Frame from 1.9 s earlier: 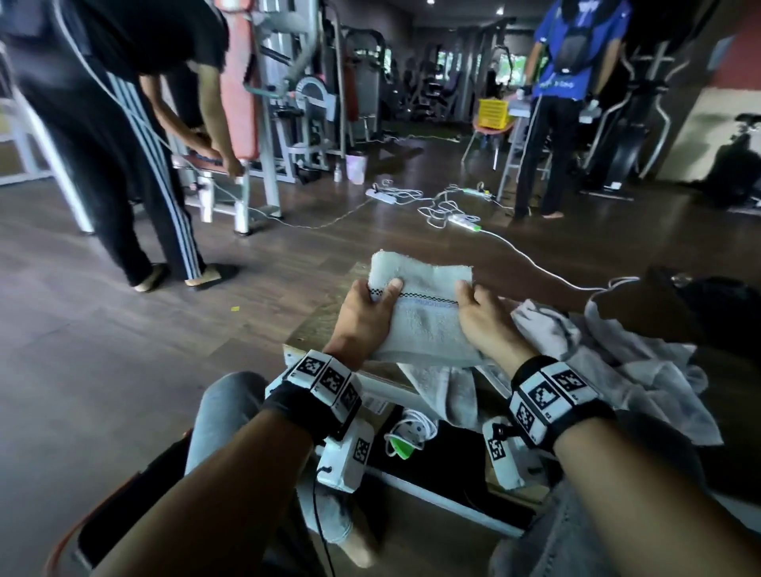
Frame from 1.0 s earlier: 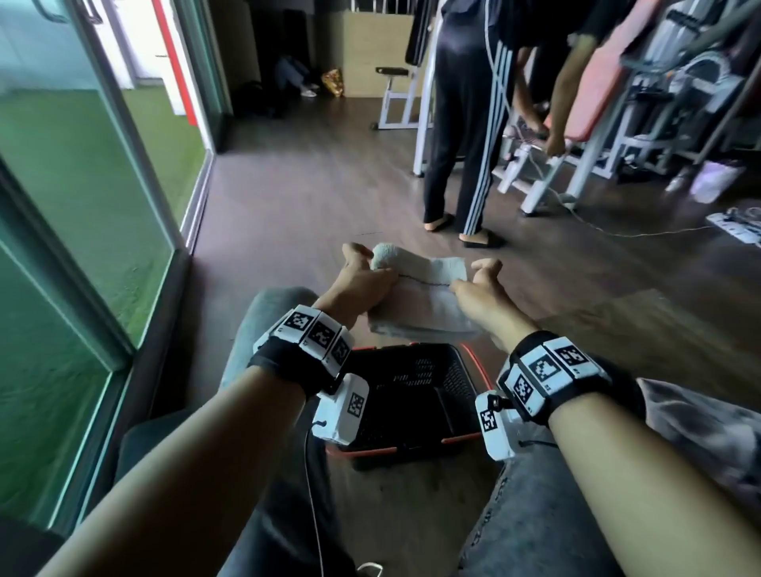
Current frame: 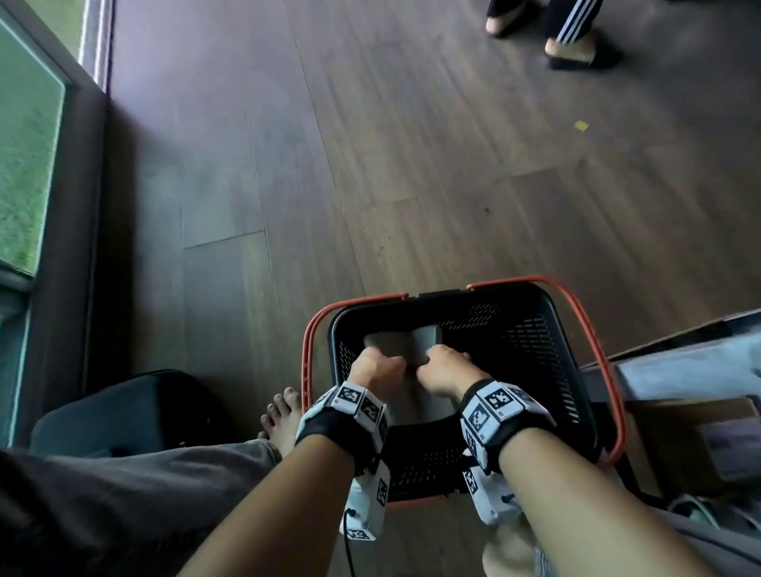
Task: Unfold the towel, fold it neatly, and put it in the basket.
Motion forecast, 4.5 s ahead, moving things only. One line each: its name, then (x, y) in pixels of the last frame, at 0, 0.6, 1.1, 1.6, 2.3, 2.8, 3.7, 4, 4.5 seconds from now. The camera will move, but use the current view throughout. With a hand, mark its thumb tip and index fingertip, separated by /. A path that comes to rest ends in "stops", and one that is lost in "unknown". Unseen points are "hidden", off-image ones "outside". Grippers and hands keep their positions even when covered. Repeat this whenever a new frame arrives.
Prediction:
folded white towel with checkered stripe: (408, 374) (399, 368) (407, 393) (407, 393) hidden hidden hidden hidden hidden
left hand: (407, 363)/(400, 375) (392, 370)/(388, 378) (467, 352)/(446, 368) unknown
right hand: (415, 371)/(423, 370) (407, 377)/(417, 377) (483, 322)/(483, 337) unknown

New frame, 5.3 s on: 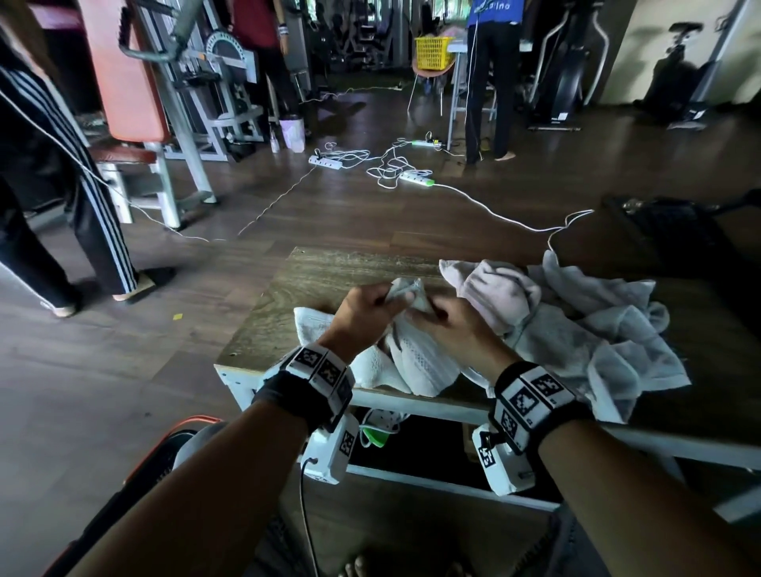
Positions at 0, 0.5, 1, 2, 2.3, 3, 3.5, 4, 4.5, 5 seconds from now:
white towel with checkered stripe: (402, 347) (405, 336) (418, 367) (422, 383) (430, 376) (426, 361) (395, 376) (376, 396) (356, 291) (369, 162)
left hand: (410, 295)/(394, 316) (355, 268)/(353, 295) (432, 324)/(427, 305) (443, 313)/(413, 341) (423, 315)/(412, 338) (387, 330)/(380, 338) (334, 298)/(329, 310) (354, 361)/(344, 365) (365, 210)/(348, 220) (312, 132)/(311, 141)
right hand: (406, 312)/(412, 324) (463, 294)/(459, 319) (457, 279)/(436, 289) (437, 311)/(437, 310) (469, 301)/(469, 307) (491, 258)/(487, 259) (458, 321)/(460, 330) (399, 354)/(401, 363) (383, 249)/(379, 255) (441, 136)/(447, 147)

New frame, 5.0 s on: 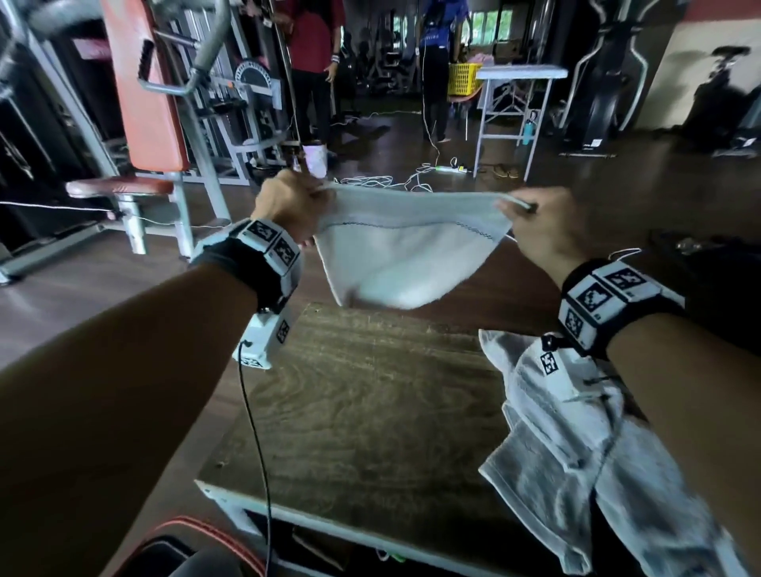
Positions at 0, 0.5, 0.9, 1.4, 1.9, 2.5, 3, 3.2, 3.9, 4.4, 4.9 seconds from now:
white towel with checkered stripe: (407, 244) (410, 267) (406, 348) (399, 453) (407, 556) (407, 503) (405, 409) (408, 423) (402, 421) (399, 490) (370, 514)
left hand: (332, 194)/(329, 201) (330, 222)/(333, 230) (312, 352)/(301, 359) (286, 500)/(266, 528) (283, 536)/outside (294, 437)/(279, 464) (333, 327)/(332, 327) (345, 340)/(342, 337) (332, 384)/(329, 380) (441, 556)/(437, 504) (473, 555)/(468, 522)
right hand: (498, 200)/(504, 212) (499, 236)/(498, 224) (490, 366)/(491, 369) (518, 504)/(521, 519) (544, 560)/(536, 570) (517, 440)/(517, 449) (476, 324)/(489, 334) (467, 340)/(471, 347) (461, 373)/(475, 381) (476, 550)/(490, 560) (480, 558)/(482, 551)

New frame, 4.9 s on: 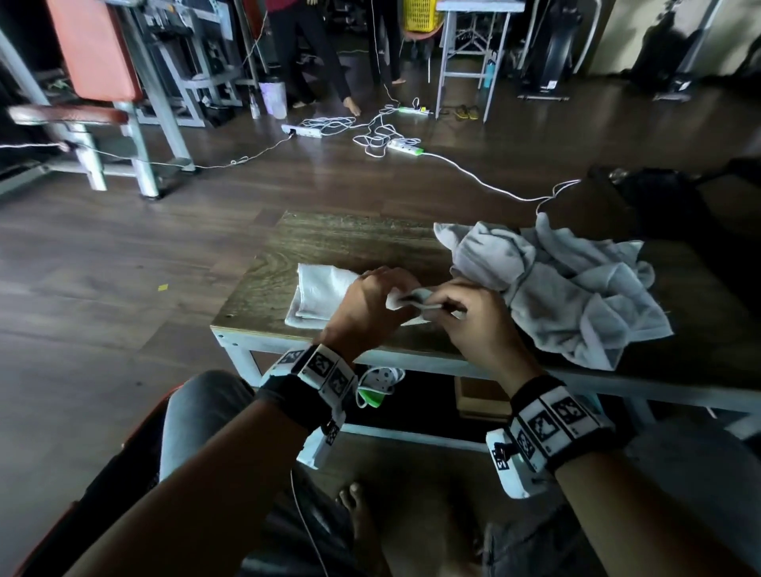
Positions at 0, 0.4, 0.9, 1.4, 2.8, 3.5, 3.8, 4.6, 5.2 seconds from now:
white towel with checkered stripe: (351, 295) (396, 292) (399, 283) (392, 281) (401, 282) (403, 281) (403, 283) (402, 282) (405, 271)
left hand: (419, 311)/(416, 294) (426, 268)/(416, 261) (417, 255)/(414, 251) (411, 244)/(406, 242) (422, 234)/(419, 238) (424, 237)/(421, 243) (426, 241)/(420, 247) (417, 244)/(419, 249) (392, 254)/(392, 255)
right hand: (424, 313)/(425, 308) (421, 263)/(425, 258) (430, 247)/(419, 239) (424, 243)/(420, 226) (430, 244)/(426, 233) (427, 232)/(426, 237) (428, 240)/(425, 242) (420, 245)/(423, 241) (450, 210)/(448, 209)

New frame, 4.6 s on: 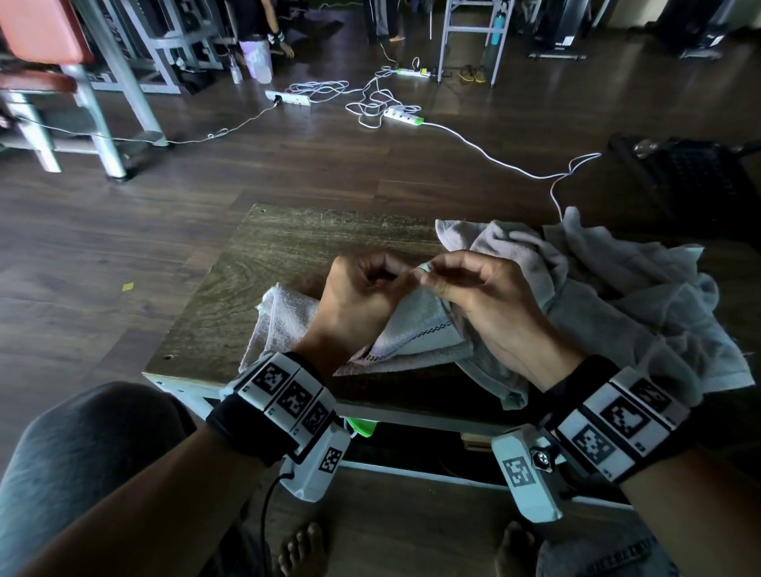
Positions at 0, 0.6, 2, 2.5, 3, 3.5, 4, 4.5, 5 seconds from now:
white towel with checkered stripe: (392, 331) (396, 317) (377, 321) (341, 270) (308, 181) (322, 338) (331, 312) stops
left hand: (414, 275)/(416, 281) (378, 288)/(378, 289) (200, 274)/(198, 254) (153, 182)/(142, 139) (145, 135)/(140, 136) (200, 349)/(209, 350) (233, 275)/(238, 277) (245, 293)/(239, 285) (240, 287)/(236, 286)
right hand: (417, 279)/(422, 270) (463, 230)/(460, 229) (563, 155)/(551, 150) (511, 116)/(506, 116) (468, 116)/(462, 112) (443, 320)/(439, 319) (418, 258)/(413, 260) (409, 267)/(405, 268) (413, 262)/(411, 265)

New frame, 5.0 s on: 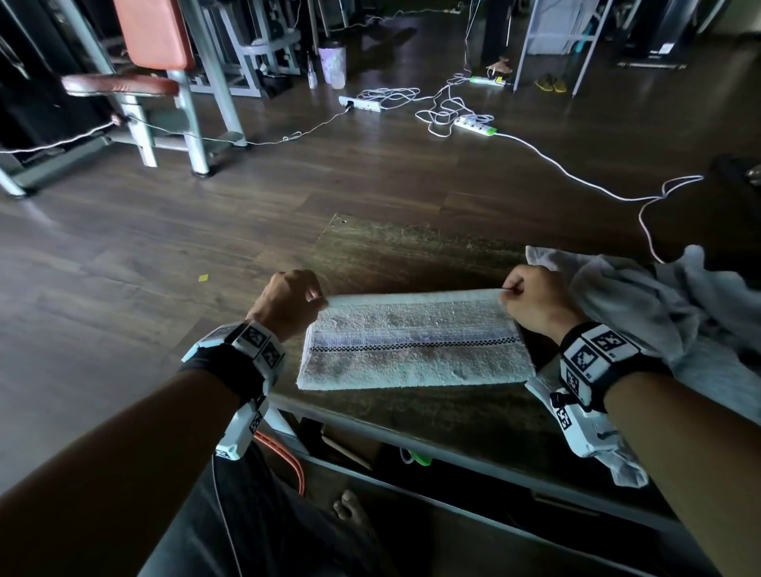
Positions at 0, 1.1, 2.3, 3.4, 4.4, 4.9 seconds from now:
white towel with checkered stripe: (414, 340) (413, 343) (428, 358) (424, 359) (426, 363) (421, 365)
left hand: (325, 303)/(322, 301) (321, 309)/(317, 305) (329, 420)/(343, 397) (324, 381)/(295, 392) (430, 396)/(406, 346) (414, 392)/(401, 345)
right hand: (505, 294)/(504, 296) (494, 300)/(491, 306) (578, 419)/(584, 425) (548, 366)/(561, 382) (406, 372)/(402, 339) (422, 364)/(428, 320)

